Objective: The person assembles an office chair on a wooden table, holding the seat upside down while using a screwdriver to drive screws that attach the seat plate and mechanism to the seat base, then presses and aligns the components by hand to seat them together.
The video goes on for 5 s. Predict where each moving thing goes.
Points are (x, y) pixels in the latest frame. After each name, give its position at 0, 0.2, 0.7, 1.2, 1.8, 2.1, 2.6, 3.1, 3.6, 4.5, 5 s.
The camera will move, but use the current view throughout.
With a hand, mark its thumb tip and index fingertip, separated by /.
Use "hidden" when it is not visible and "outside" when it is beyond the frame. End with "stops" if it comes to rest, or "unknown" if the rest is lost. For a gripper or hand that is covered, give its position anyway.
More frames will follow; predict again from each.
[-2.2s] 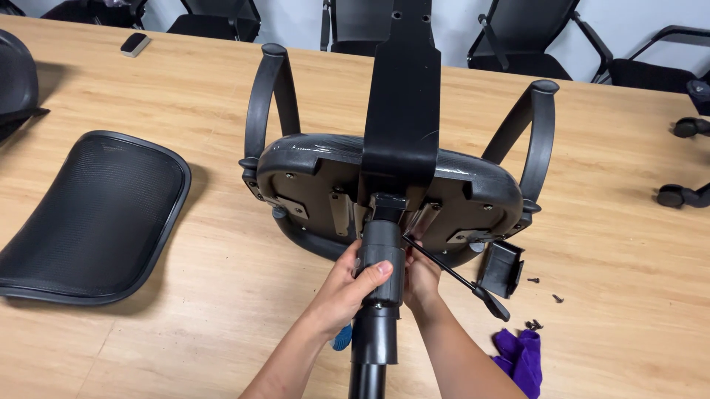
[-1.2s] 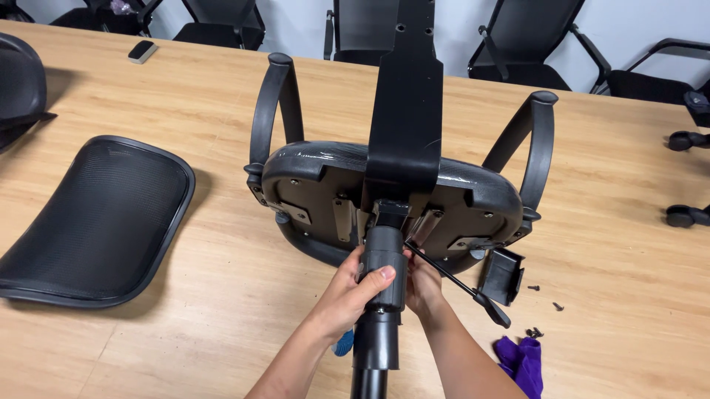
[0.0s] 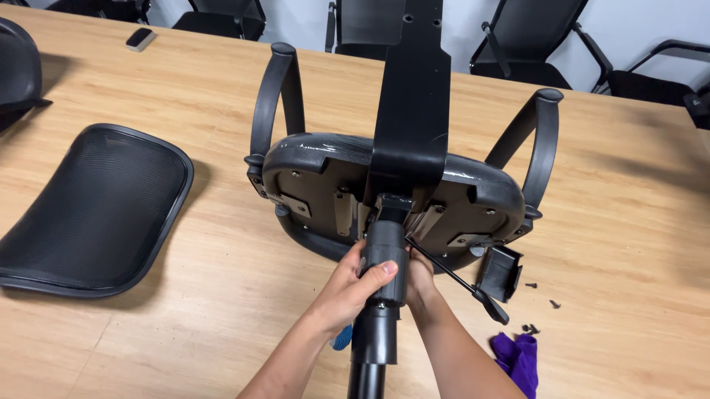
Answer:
blue and grey screwdriver: (343, 335) (343, 336) (343, 334) (346, 326) (350, 315) (343, 319) (341, 324) (341, 325) (342, 323) stops
left hand: (393, 265)/(388, 241) (393, 264)/(388, 241) (392, 264)/(389, 243) (392, 262)/(391, 245) (369, 224)/(406, 256) (395, 251)/(400, 254) stops
right hand: (413, 248)/(400, 245) (414, 248)/(402, 246) (415, 249)/(406, 247) (415, 249)/(408, 256) (423, 250)/(409, 254) (409, 251)/(401, 253) (406, 249)/(401, 253) (405, 252)/(405, 252) (405, 252)/(406, 252) (398, 253)/(407, 249) (413, 250)/(412, 250)

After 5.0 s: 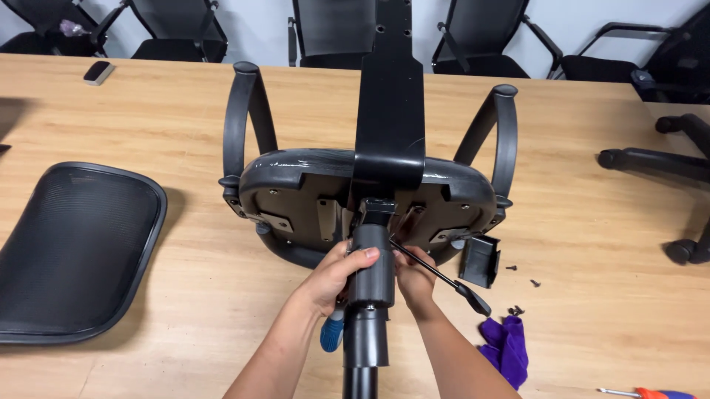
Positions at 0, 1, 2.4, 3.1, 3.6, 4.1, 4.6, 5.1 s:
left hand: (375, 251)/(386, 255) (373, 250)/(387, 256) (367, 250)/(385, 252) (354, 228)/(388, 251) (372, 246)/(383, 253) (366, 244)/(381, 255) (378, 251)/(396, 254) (362, 253)/(381, 258)

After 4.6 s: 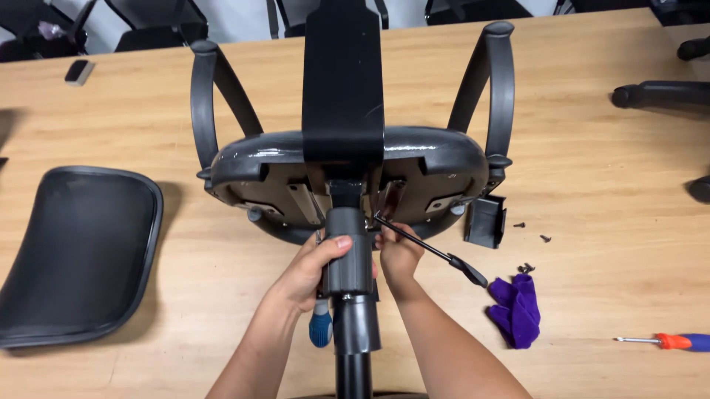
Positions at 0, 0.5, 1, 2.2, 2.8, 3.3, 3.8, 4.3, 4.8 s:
blue and grey screwdriver: (321, 316) (321, 320) (309, 315) (305, 319) (303, 323) (304, 322) (309, 319) (304, 319) (299, 321)
left hand: (348, 238)/(372, 237) (332, 241)/(358, 243) (345, 237)/(366, 236) (337, 239)/(360, 243) (337, 242)/(360, 241) stops
right hand: (386, 225)/(384, 226) (386, 225)/(385, 225) (377, 231)/(382, 226) (365, 232)/(374, 223) (374, 226)/(361, 222) (369, 220)/(354, 219) (381, 246)/(374, 246) (380, 227)/(374, 225) (374, 236)/(371, 234)

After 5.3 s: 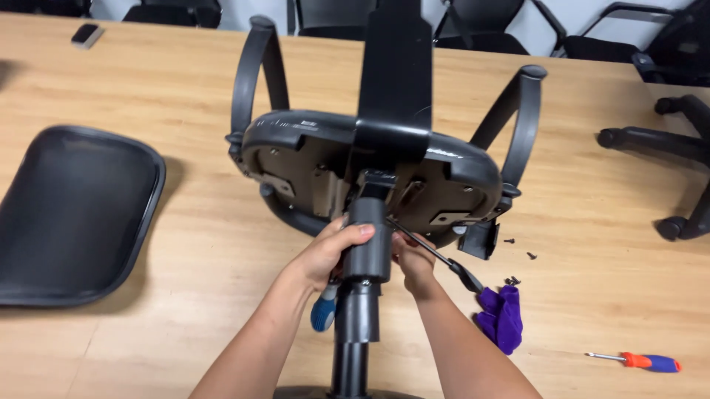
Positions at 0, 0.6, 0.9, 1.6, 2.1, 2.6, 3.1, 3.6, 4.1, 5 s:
blue and grey screwdriver: (326, 300) (325, 303) (324, 302) (327, 303) (326, 304) (325, 306) (326, 306) (327, 323) (307, 311) (404, 324)
left hand: (369, 227)/(384, 228) (370, 228)/(385, 234) (372, 228)/(390, 234) (372, 229)/(388, 237) (373, 231)/(390, 234) (373, 232)/(388, 234) (372, 231)/(388, 237) (370, 240)/(387, 249) (333, 231)/(357, 262) (383, 274)/(388, 282)
right hand: (395, 233)/(392, 235) (397, 234)/(401, 230) (390, 236)/(395, 226) (387, 232)/(392, 232) (394, 228)/(386, 224) (391, 229)/(372, 220) (386, 231)/(383, 227) (403, 236)/(391, 233) (395, 259)/(391, 264) (390, 339)/(390, 332)

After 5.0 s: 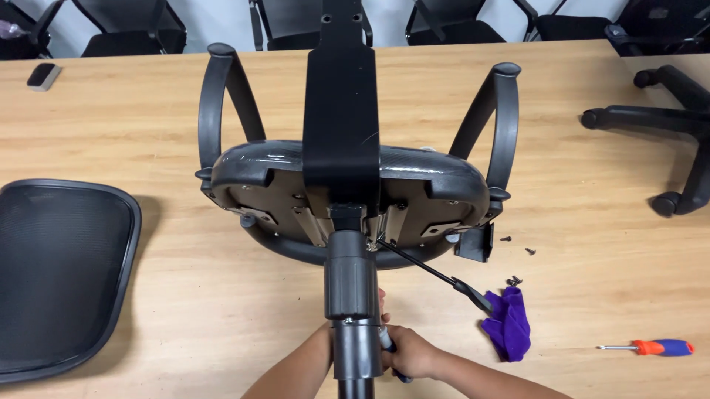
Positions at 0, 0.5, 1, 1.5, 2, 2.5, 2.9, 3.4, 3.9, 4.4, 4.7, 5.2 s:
black office chair with armrests and gas lift: (351, 215) (351, 215) (351, 210) (352, 214) (346, 217) (354, 226) (346, 235) (320, 266) (313, 296) (322, 275) (316, 226) (319, 190)
blue and grey screwdriver: (387, 344) (402, 333) stops
left hand: (363, 292)/(370, 298) (288, 245)/(290, 238) (301, 232)/(303, 238) (290, 237)/(299, 227) (301, 231)/(300, 229) (274, 172)/(261, 135) (291, 227)/(266, 179) (269, 250)/(243, 204) (260, 288)/(239, 237) (269, 246)/(252, 195) (262, 200)/(248, 164) (272, 153)/(254, 124)
right hand: (377, 359)/(377, 351) (391, 298)/(394, 289) (378, 245)/(381, 250) (367, 250)/(357, 240) (372, 267)/(358, 277) (373, 271)/(353, 281) (348, 263)/(334, 275) (337, 274)/(321, 293) (343, 312)/(330, 319) (343, 278)/(334, 284) (354, 238)/(341, 239) (376, 227)/(362, 241)

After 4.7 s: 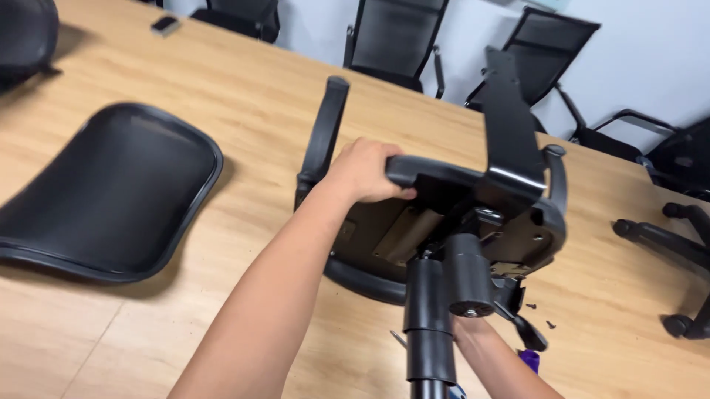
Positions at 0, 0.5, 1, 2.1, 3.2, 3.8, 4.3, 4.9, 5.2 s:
black office chair with armrests and gas lift: (442, 236) (435, 209) (459, 218) (460, 221) (457, 213) (455, 211) (451, 205) (440, 205) (439, 207)
left hand: (413, 198)/(404, 164) (418, 161)/(404, 132) (427, 175)/(409, 129) (433, 202)/(410, 137) (431, 197)/(408, 136) (432, 196)/(407, 134) stops
right hand: (452, 260)/(436, 257) (456, 259)/(436, 267) (459, 261)/(439, 272) (459, 263)/(441, 273) (503, 289)/(500, 280) (503, 190)/(501, 179) (462, 191)/(454, 183) (448, 186)/(442, 184) (441, 181)/(448, 179)

